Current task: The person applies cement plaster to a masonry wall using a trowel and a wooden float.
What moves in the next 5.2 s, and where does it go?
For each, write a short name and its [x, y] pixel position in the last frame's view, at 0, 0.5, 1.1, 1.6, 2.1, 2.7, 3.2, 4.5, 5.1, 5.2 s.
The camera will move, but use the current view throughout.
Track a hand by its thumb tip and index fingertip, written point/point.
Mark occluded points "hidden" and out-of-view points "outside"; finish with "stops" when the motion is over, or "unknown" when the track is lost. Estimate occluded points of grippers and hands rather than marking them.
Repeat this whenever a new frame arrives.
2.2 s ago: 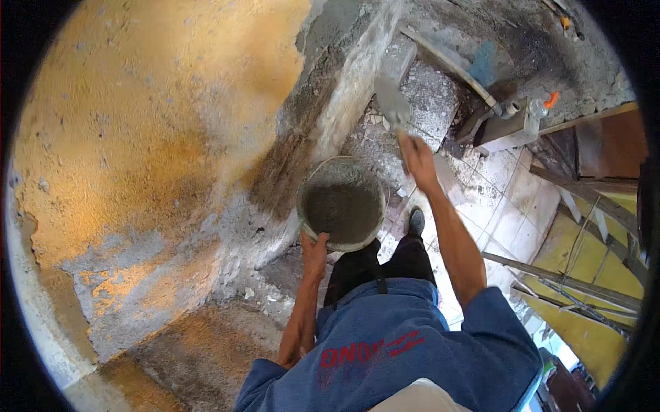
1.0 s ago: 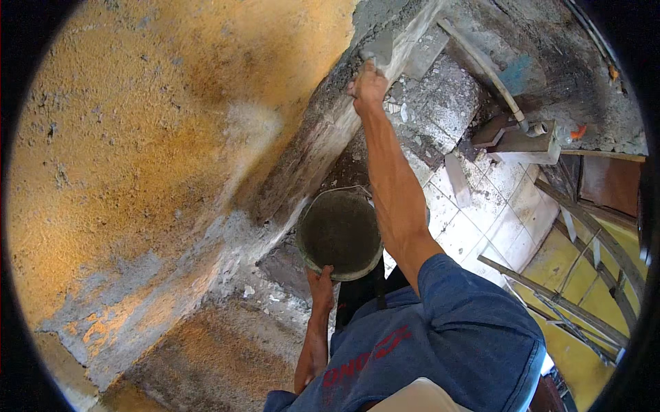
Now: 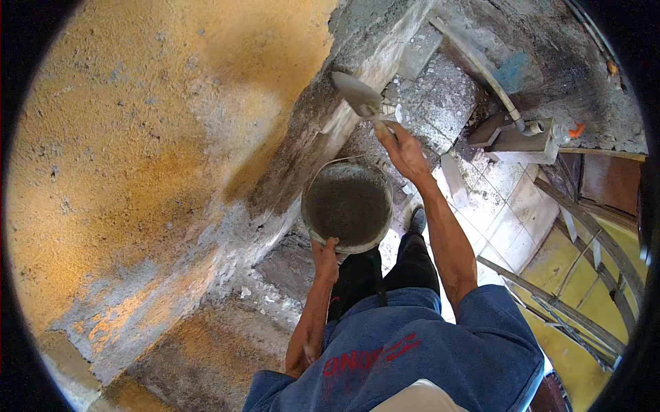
green mortar bucket: [346, 206] [338, 224] [344, 219] [344, 222] [330, 223] [335, 226] [381, 203] [419, 220] [363, 202] [352, 203]
pointed trowel with wooden handle: [364, 102] [401, 45] [424, 16] [361, 73] [338, 79] [386, 103] [394, 177] [419, 244] [421, 188] [438, 190]
left hand: [337, 239]/[321, 226] [330, 254]/[315, 241] [331, 252]/[317, 240] [333, 253]/[319, 242] [331, 254]/[317, 246] [325, 256]/[311, 246] [363, 226]/[352, 204] [401, 243]/[392, 220] [341, 223]/[330, 205] [330, 222]/[319, 204]
right hand: [381, 134]/[386, 125] [399, 76]/[409, 69] [421, 44]/[422, 35] [374, 113]/[373, 95] [334, 104]/[341, 100] [384, 141]/[382, 134] [417, 214]/[415, 197] [440, 259]/[432, 249] [431, 225]/[420, 221] [438, 222]/[429, 218]

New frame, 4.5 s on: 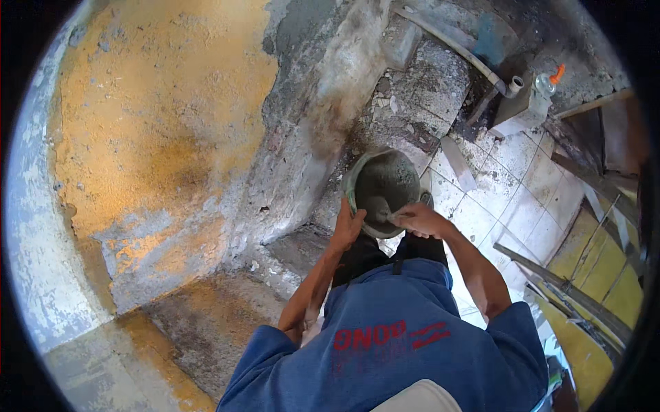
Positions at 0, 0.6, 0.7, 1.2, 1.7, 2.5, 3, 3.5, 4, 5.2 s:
green mortar bucket: [383, 188] [337, 178] [331, 180] [310, 192] [304, 190] [342, 181] [327, 179] [316, 196] [299, 203] [337, 184]
pointed trowel with wooden handle: [379, 210] [368, 155] [387, 155] [416, 182] [323, 168] [321, 193] [344, 189] [512, 214] [286, 135] [326, 199]
left hand: [364, 209]/[357, 190] [317, 196]/[312, 183] [310, 196]/[305, 183] [291, 207]/[288, 193] [286, 207]/[285, 190] [311, 204]/[310, 184] [306, 198]/[302, 178] [296, 209]/[292, 194] [282, 217]/[279, 205] [308, 205]/[302, 185]
right hand: [402, 225]/[398, 216] [382, 188]/[376, 187] [391, 185]/[386, 183] [394, 181]/[405, 177] [333, 199]/[341, 190] [330, 220]/[335, 213] [366, 222]/[363, 218] [484, 229]/[485, 220] [288, 176]/[297, 165] [345, 224]/[347, 219]

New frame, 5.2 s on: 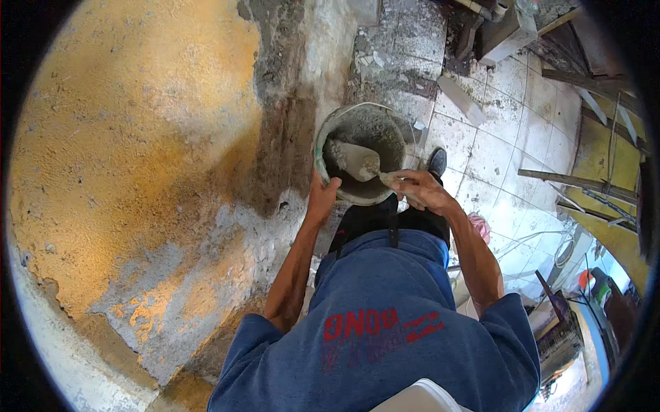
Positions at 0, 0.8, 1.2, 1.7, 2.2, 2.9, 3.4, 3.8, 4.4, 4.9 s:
green mortar bucket: [363, 146] [343, 161] [332, 184] [329, 179] [359, 159] [351, 152] [333, 179] [324, 192] [352, 168] [358, 156]
pointed trowel with wooden handle: [362, 165] [557, 119] [332, 69] [340, 163] [364, 192] [382, 131] [562, 114] [305, 95] [348, 184] [369, 157]
left hand: [340, 180]/[322, 161] [324, 182]/[313, 171] [315, 206]/[306, 196] [314, 205]/[303, 190] [349, 184]/[331, 158] [336, 176]/[325, 160] [319, 202]/[306, 193] [312, 213]/[302, 207] [331, 192]/[322, 174] [337, 188]/[326, 170]
right hand: [396, 185]/[391, 180] [537, 143]/[534, 138] [349, 114]/[355, 102] [379, 181]/[370, 165] [380, 203]/[377, 189] [416, 166]/[406, 164] [532, 108]/[535, 109] [310, 136]/[317, 115] [379, 195]/[367, 182] [389, 191]/[384, 175]

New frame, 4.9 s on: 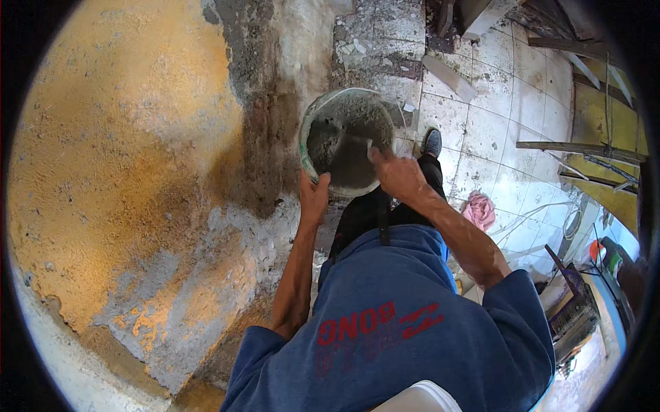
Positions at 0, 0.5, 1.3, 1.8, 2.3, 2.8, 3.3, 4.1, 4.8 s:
green mortar bucket: [346, 141] [342, 142] [336, 137] [341, 155] [315, 184] [335, 160] [329, 149] [317, 183] [327, 158]
pointed trowel with wooden handle: [358, 141] [353, 126] [358, 117] [453, 51] [266, 77] [342, 139] [328, 57] [256, 73] [323, 129]
left hand: [327, 176]/[316, 159] [324, 171]/[312, 154] [323, 163]/[310, 151] [325, 178]/[314, 168] [308, 207]/[296, 197] [323, 181]/[311, 171] [318, 179]/[304, 174] [319, 205]/[306, 202] [321, 182]/[308, 178]
right hand: [381, 174]/[375, 158] [381, 168]/[374, 150] [400, 145]/[389, 146] [461, 84]/[449, 84] [277, 117]/[286, 100] [372, 161]/[367, 149] [364, 90]/[361, 77] [257, 94]/[262, 99] [344, 157]/[340, 139]

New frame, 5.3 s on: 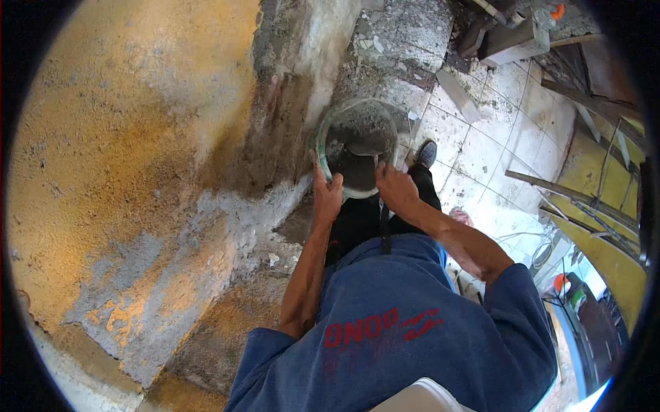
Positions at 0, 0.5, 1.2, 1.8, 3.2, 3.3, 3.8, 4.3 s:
green mortar bucket: [356, 145] [353, 141] [342, 136] [347, 131] [375, 139] [375, 142] [380, 137] [381, 129]
pointed trowel with wooden handle: [366, 152] [357, 154] [343, 124] [354, 123] [384, 143] [375, 171] [396, 119] [395, 144]
left hand: [340, 174]/[318, 161] [324, 175]/[305, 163] [311, 170]/[297, 148] [320, 163]/[307, 143] [349, 167]/[335, 148] [349, 170]/[337, 149] [355, 166]/[338, 146] [353, 167]/[341, 143]
right hand: [385, 181]/[381, 163] [391, 177]/[388, 163] [385, 150]/[371, 129] [386, 161]/[382, 146] [407, 166]/[407, 154] [404, 191]/[403, 180] [420, 153]/[422, 136] [421, 173]/[421, 162]

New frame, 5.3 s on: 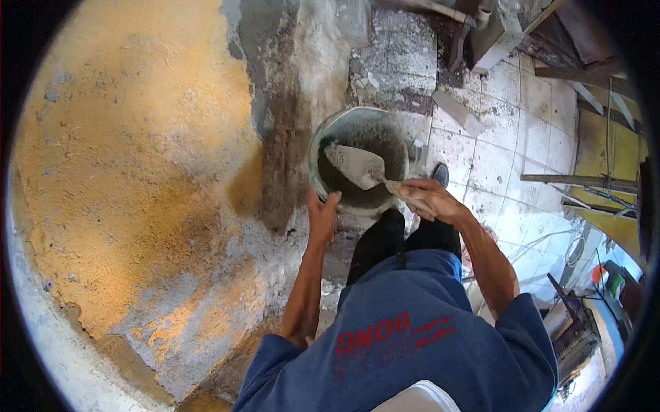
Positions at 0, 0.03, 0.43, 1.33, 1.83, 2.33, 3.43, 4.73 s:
green mortar bucket: [360, 157] [355, 154] [352, 171] [332, 198] [374, 152] [387, 132] [326, 185] [411, 133]
pointed trowel with wooden handle: [364, 170] [365, 164] [396, 85] [307, 121] [379, 171] [399, 134] [242, 38] [420, 149]
left hand: [340, 194]/[326, 173] [338, 192]/[324, 172] [334, 195]/[322, 185] [320, 223]/[307, 213] [361, 185]/[342, 161] [375, 163]/[361, 146] [322, 208]/[312, 197] [398, 165]/[382, 146]
right hand: [404, 188]/[399, 196] [407, 185]/[401, 193] [412, 117]/[400, 119] [309, 143]/[317, 122] [401, 188]/[398, 181] [441, 145]/[431, 149] [257, 83]/[266, 61] [462, 164]/[451, 159]

